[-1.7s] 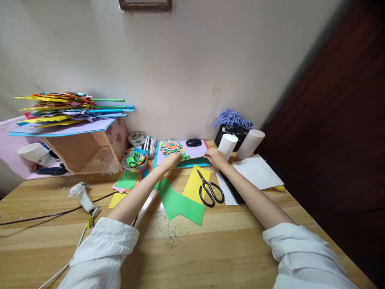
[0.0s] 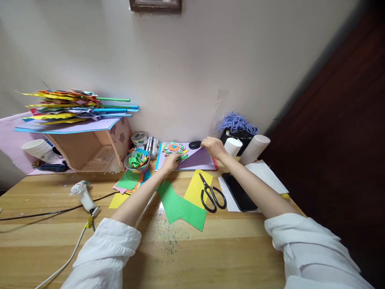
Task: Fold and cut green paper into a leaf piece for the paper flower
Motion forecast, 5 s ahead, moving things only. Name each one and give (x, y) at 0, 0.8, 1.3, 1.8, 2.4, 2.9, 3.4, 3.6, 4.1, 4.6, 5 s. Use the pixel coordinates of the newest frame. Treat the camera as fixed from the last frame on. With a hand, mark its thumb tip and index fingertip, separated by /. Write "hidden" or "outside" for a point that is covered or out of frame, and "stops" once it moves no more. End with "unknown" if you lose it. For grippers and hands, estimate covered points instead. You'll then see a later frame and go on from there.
lilac paper sheet: (194, 157) (192, 146) (242, 87) (260, 138) (231, 173) (228, 143) (191, 205) (192, 208) (190, 206) stops
black smartphone: (239, 192) (239, 192) (239, 192) (239, 192) (239, 192) (239, 192) (233, 183) (232, 181) (237, 187) stops
white paper tissue: (266, 177) (266, 177) (266, 177) (266, 177) (266, 177) (266, 177) (266, 177) (266, 177) (255, 172) (255, 170) (242, 177)
right hand: (226, 148)/(223, 151) (237, 123)/(232, 128) (325, 58)/(319, 53) (342, 111)/(355, 107) (279, 146)/(275, 151) (329, 161)/(330, 159) (256, 194)/(269, 183) (254, 192)/(266, 184) (280, 183)/(282, 178) (285, 179)/(284, 179) (276, 197)/(269, 188)

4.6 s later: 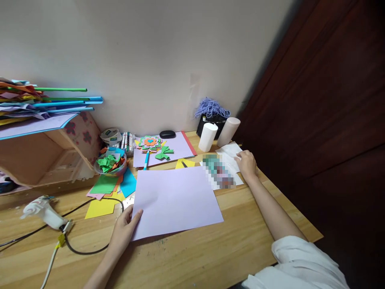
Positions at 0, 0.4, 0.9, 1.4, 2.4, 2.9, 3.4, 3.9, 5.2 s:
lilac paper sheet: (176, 199) (176, 199) (177, 200) (177, 200) (168, 190) (171, 205) (173, 204) (172, 205) (157, 218)
white paper tissue: (232, 153) (219, 162) (208, 170) (218, 161) (223, 166) stops
left hand: (164, 211)/(164, 208) (165, 212)/(165, 210) (165, 211)/(165, 208) (165, 212)/(165, 207) (151, 210)/(156, 201) (169, 221)/(169, 215) (170, 221)/(172, 212) (169, 220)/(170, 213) (170, 221)/(176, 211)
right hand: (258, 157)/(258, 157) (252, 174)/(246, 167) (241, 183)/(231, 172) (244, 169)/(240, 164) (229, 175)/(225, 184) (241, 170)/(248, 173) (241, 177)/(252, 176) (250, 163)/(254, 173) (193, 240)/(178, 222)

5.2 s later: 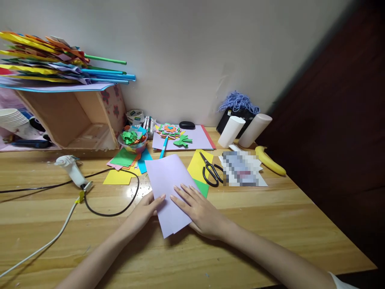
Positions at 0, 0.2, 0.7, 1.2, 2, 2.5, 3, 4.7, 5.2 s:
lilac paper sheet: (173, 191) (169, 192) (188, 186) (198, 189) (197, 193) (199, 197) (199, 198) (199, 189) (205, 177)
left hand: (187, 195)/(191, 190) (186, 196)/(189, 192) (200, 180)/(201, 180) (209, 184)/(208, 185) (205, 185)/(208, 186) (204, 185)/(206, 193) (204, 185)/(205, 194) (203, 186)/(200, 196) unknown
right hand: (206, 222)/(192, 199) (199, 240)/(189, 200) (224, 181)/(219, 174) (226, 176)/(222, 176) (226, 182)/(221, 180) (230, 174)/(225, 175) (230, 175)/(225, 175) (235, 167)/(233, 173) (237, 165)/(236, 176)

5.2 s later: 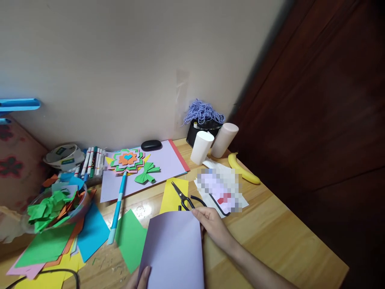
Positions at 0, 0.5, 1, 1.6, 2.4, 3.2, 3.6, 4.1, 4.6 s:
lilac paper sheet: (173, 253) (167, 265) (154, 277) (151, 271) (149, 255) (141, 255) (142, 256) (147, 257) (158, 266)
right hand: (213, 212)/(215, 226) (207, 229)/(206, 235) (201, 241)/(204, 247) (200, 253)/(201, 248) (198, 261)/(197, 253) outside/(199, 276) (198, 277)/(204, 278) (199, 264)/(198, 249) (204, 259)/(210, 254)

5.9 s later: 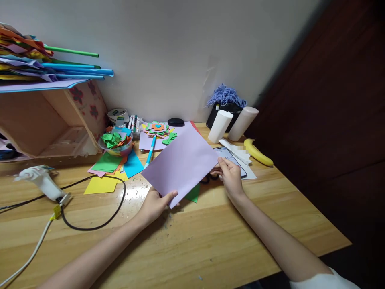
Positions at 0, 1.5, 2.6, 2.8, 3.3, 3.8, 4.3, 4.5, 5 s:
lilac paper sheet: (180, 165) (183, 164) (186, 166) (192, 161) (191, 166) (189, 163) (166, 151) stops
black smartphone: (233, 163) (233, 163) (233, 163) (233, 163) (233, 163) (233, 163) (222, 165) (223, 163) (236, 159)
left hand: (200, 192)/(196, 193) (198, 196)/(194, 197) (185, 188)/(180, 195) (180, 183)/(179, 186) (185, 182)/(189, 193) (198, 194)/(195, 211) (187, 182)/(185, 198) (188, 182)/(187, 196) (189, 183)/(186, 199)
right hand: (239, 159)/(235, 165) (244, 158)/(237, 158) (219, 182)/(225, 186) (223, 178)/(229, 182) (231, 177)/(237, 178) (206, 197)/(204, 197) (241, 158)/(236, 153) (242, 157)/(238, 150) (264, 154)/(259, 152)

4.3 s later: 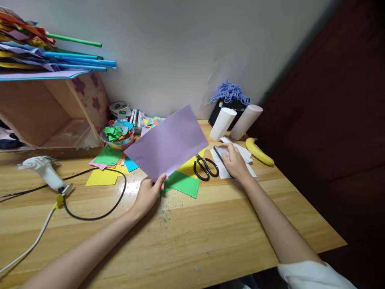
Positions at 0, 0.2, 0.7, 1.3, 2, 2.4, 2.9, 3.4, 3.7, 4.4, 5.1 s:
lilac paper sheet: (167, 145) (168, 146) (169, 147) (175, 147) (171, 146) (187, 155) (197, 162) (176, 149) (182, 154) (180, 151) (172, 191)
black smartphone: (224, 161) (224, 159) (239, 155) stops
left hand: (188, 177)/(185, 192) (188, 177)/(187, 191) (190, 178)/(186, 194) (191, 180)/(187, 194) (191, 178)/(185, 194) (198, 189)/(192, 202) (199, 193)/(194, 206) (192, 181)/(187, 197) (195, 185)/(189, 200) (194, 182)/(189, 197) (179, 188)/(174, 173)
right hand: (243, 155)/(238, 150) (243, 154)/(239, 147) (265, 152)/(261, 150) (259, 156)/(253, 153) (253, 155)/(248, 156) (203, 190)/(201, 194) (203, 195)/(200, 202) (235, 160)/(234, 162) (216, 176)/(215, 179) (238, 159)/(238, 162) (223, 178)/(223, 176)

